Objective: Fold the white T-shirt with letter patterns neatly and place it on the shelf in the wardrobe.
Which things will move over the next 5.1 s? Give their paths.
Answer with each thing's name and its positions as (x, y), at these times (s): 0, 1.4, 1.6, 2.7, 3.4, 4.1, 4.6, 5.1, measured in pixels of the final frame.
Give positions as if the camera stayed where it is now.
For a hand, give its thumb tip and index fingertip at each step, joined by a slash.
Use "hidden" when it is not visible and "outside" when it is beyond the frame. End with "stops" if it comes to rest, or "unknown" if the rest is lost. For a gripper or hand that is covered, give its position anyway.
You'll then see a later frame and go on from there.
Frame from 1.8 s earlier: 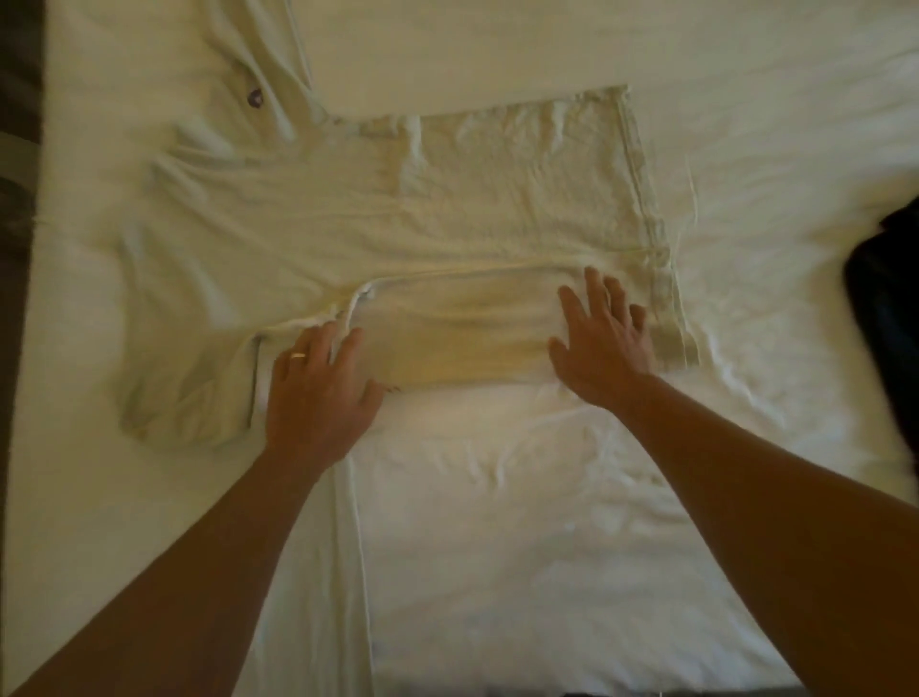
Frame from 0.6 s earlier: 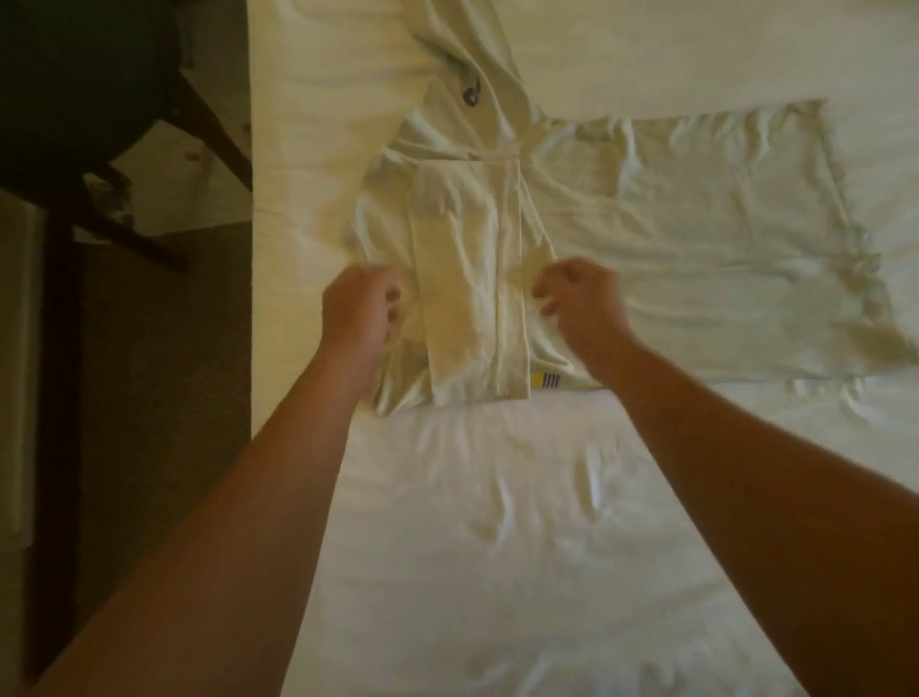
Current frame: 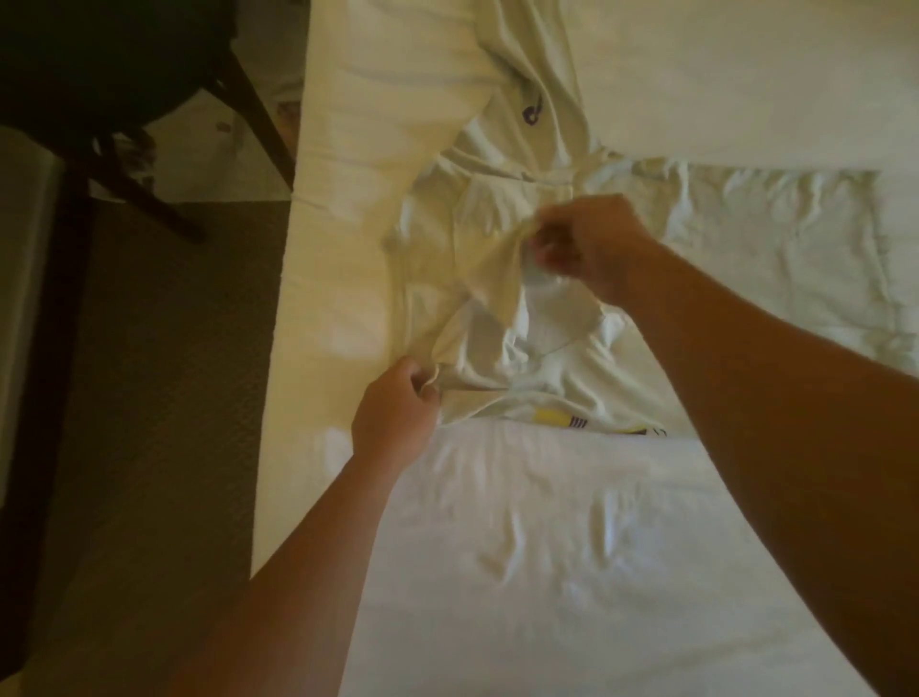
white long-sleeved T-shirt with letter patterns: (639, 295) (630, 311) (638, 308) (691, 316) (684, 448) (681, 444) (664, 422) (659, 445)
left hand: (429, 381)/(427, 382) (377, 422)/(365, 434) (427, 443)/(416, 414) (521, 440)/(524, 402) (551, 604)/(556, 542) (491, 517)/(461, 497) (474, 455)/(438, 427) (489, 487)/(493, 485)
right hand: (543, 222)/(542, 222) (556, 431)/(549, 409) (609, 448)/(607, 412) (853, 450)/(834, 393) outside/(898, 533) (654, 468)/(635, 453) (503, 298)/(508, 291) (636, 324)/(633, 339)

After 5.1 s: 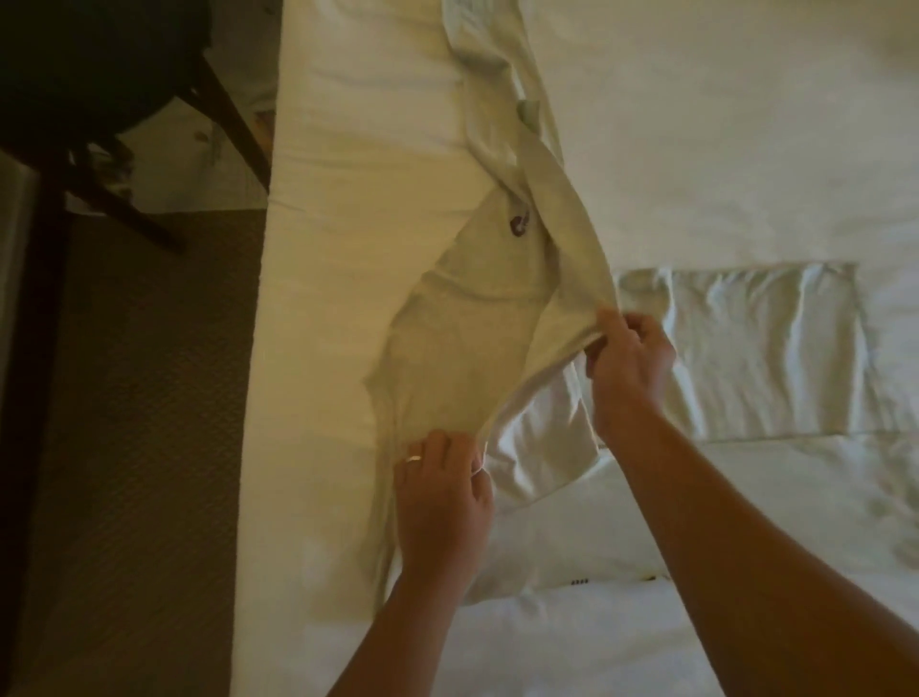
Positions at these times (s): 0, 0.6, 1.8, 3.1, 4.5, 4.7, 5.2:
white long-sleeved T-shirt with letter patterns: (632, 424) (653, 422) (675, 424) (675, 434) (655, 420) (657, 432) (644, 421)
left hand: (470, 475)/(473, 473) (534, 495)/(537, 463) (635, 538)/(629, 497) (597, 578)/(590, 519) (474, 553)/(437, 511) (522, 586)/(498, 508) (492, 573)/(529, 508)
right hand: (605, 310)/(603, 324) (618, 371)/(624, 339) (912, 444)/(888, 452) outside (702, 532)/(701, 470) (727, 571)/(712, 493) (828, 534)/(793, 480)

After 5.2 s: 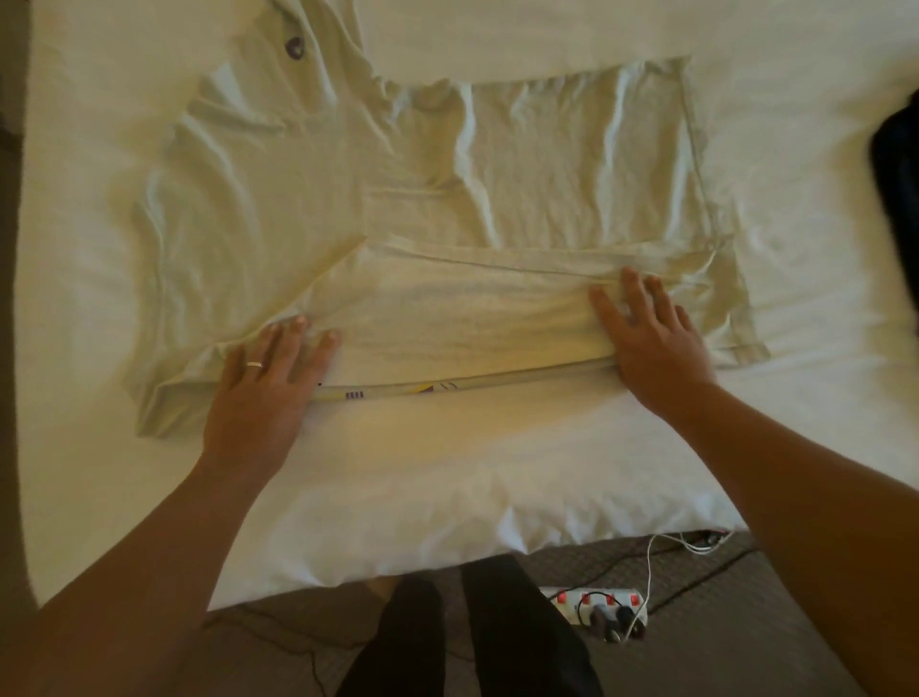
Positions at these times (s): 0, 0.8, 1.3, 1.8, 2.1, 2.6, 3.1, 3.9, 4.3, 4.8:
white long-sleeved T-shirt with letter patterns: (438, 244) (461, 336) (457, 323) (458, 316) (463, 308) (466, 347) (450, 379) (463, 375) (454, 370) (440, 355)
left hand: (288, 403)/(319, 337) (336, 508)/(332, 444) (368, 286)/(359, 279) (397, 174)/(399, 152) (386, 166)/(371, 157) (352, 254)/(351, 241) (355, 366)/(358, 369) (495, 335)/(458, 274) (496, 338)/(459, 274) (274, 342)/(244, 300)
right hand: (636, 344)/(605, 296) (659, 466)/(626, 382) (641, 254)/(622, 250) (626, 174)/(612, 152) (644, 156)/(639, 148) (712, 247)/(702, 238) (731, 348)/(721, 335) (564, 314)/(577, 264) (632, 309)/(661, 262) (382, 196)/(395, 182)

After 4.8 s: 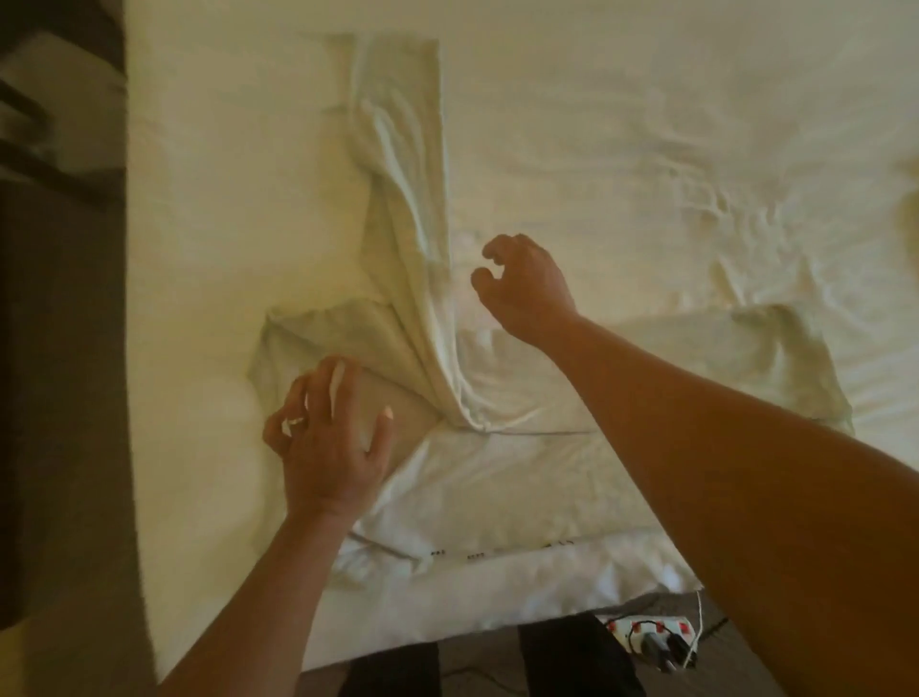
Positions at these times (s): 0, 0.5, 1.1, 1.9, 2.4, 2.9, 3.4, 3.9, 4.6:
white long-sleeved T-shirt with letter patterns: (546, 424) (486, 432) (490, 452) (524, 520) (532, 510) (524, 509) (508, 448) (520, 437) (535, 440)
left hand: (379, 409)/(348, 367) (316, 443)/(289, 384) (295, 474)/(266, 415) (285, 555)/(282, 532) (280, 542)/(284, 529) (274, 492)/(266, 525) (269, 353)/(256, 368) (291, 313)/(258, 317) (269, 324)/(262, 306)
right hand: (481, 268)/(486, 250) (399, 211)/(407, 222) (327, 393)/(354, 401) (393, 619)/(389, 594) outside (403, 534)/(412, 557) (397, 366)/(402, 351) (419, 335)/(410, 331) (454, 347)/(453, 330)

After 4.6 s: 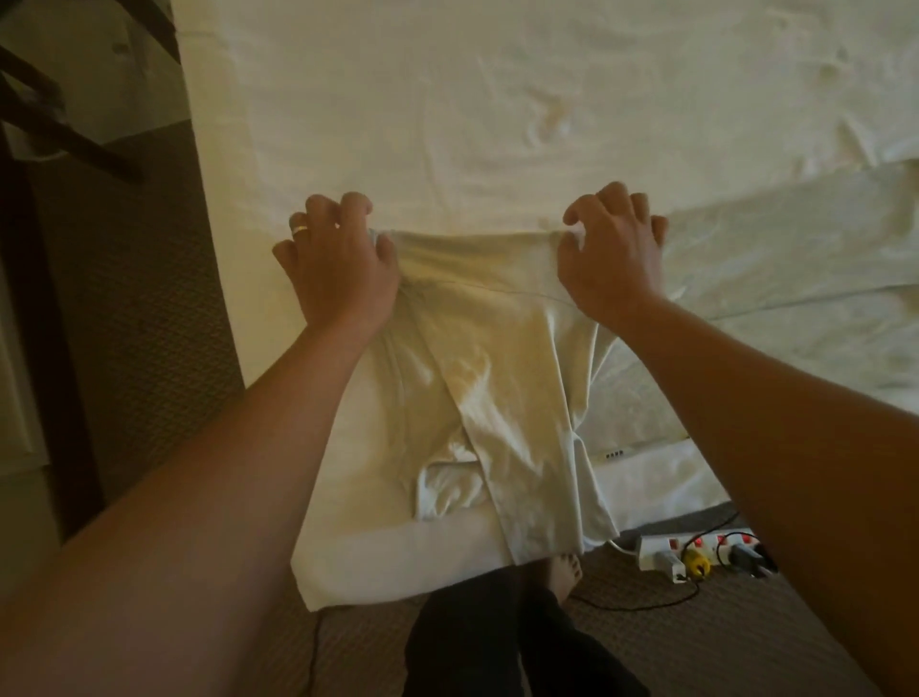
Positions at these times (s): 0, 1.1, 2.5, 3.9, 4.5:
white long-sleeved T-shirt with letter patterns: (682, 323) (722, 360) (672, 339) (701, 344) (753, 390)
left hand: (380, 234)/(367, 218) (477, 419)/(485, 435) (399, 300)/(394, 334) (449, 425)/(425, 402) (562, 559)/(561, 579)
right hand: (576, 239)/(570, 223) (595, 411)/(597, 417) (528, 305)/(521, 310) (559, 417)/(562, 370) (650, 473)/(648, 427)

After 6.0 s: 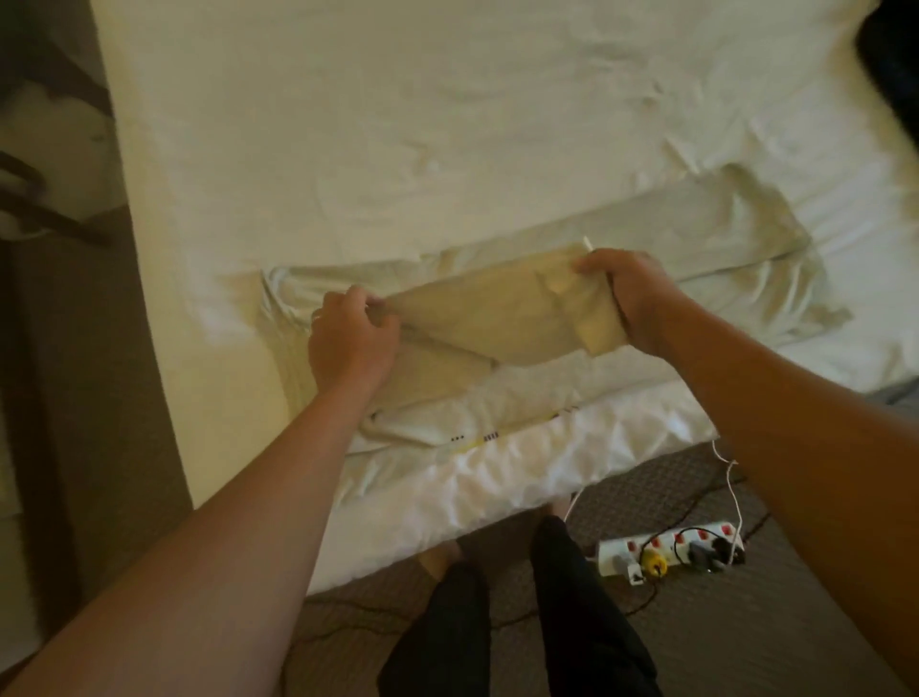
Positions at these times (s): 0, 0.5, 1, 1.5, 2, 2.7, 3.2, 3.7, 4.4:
white long-sleeved T-shirt with letter patterns: (546, 316) (553, 316) (573, 303) (558, 313) (547, 315) (549, 314) (548, 313) (548, 320) (447, 349)
left hand: (381, 313)/(374, 305) (420, 315)/(410, 324) (446, 249)/(436, 273) (519, 290)/(482, 276) (483, 373)/(458, 291) (541, 293)/(487, 264) (567, 311)/(509, 260) (558, 300)/(513, 260) (504, 298)/(498, 297)
right hand: (574, 269)/(567, 278) (579, 304)/(597, 274) (722, 214)/(712, 215) (755, 198)/(743, 200) (763, 193)/(754, 202) (687, 214)/(694, 195) (735, 208)/(744, 188) (738, 228)/(745, 227) (531, 269)/(532, 286)

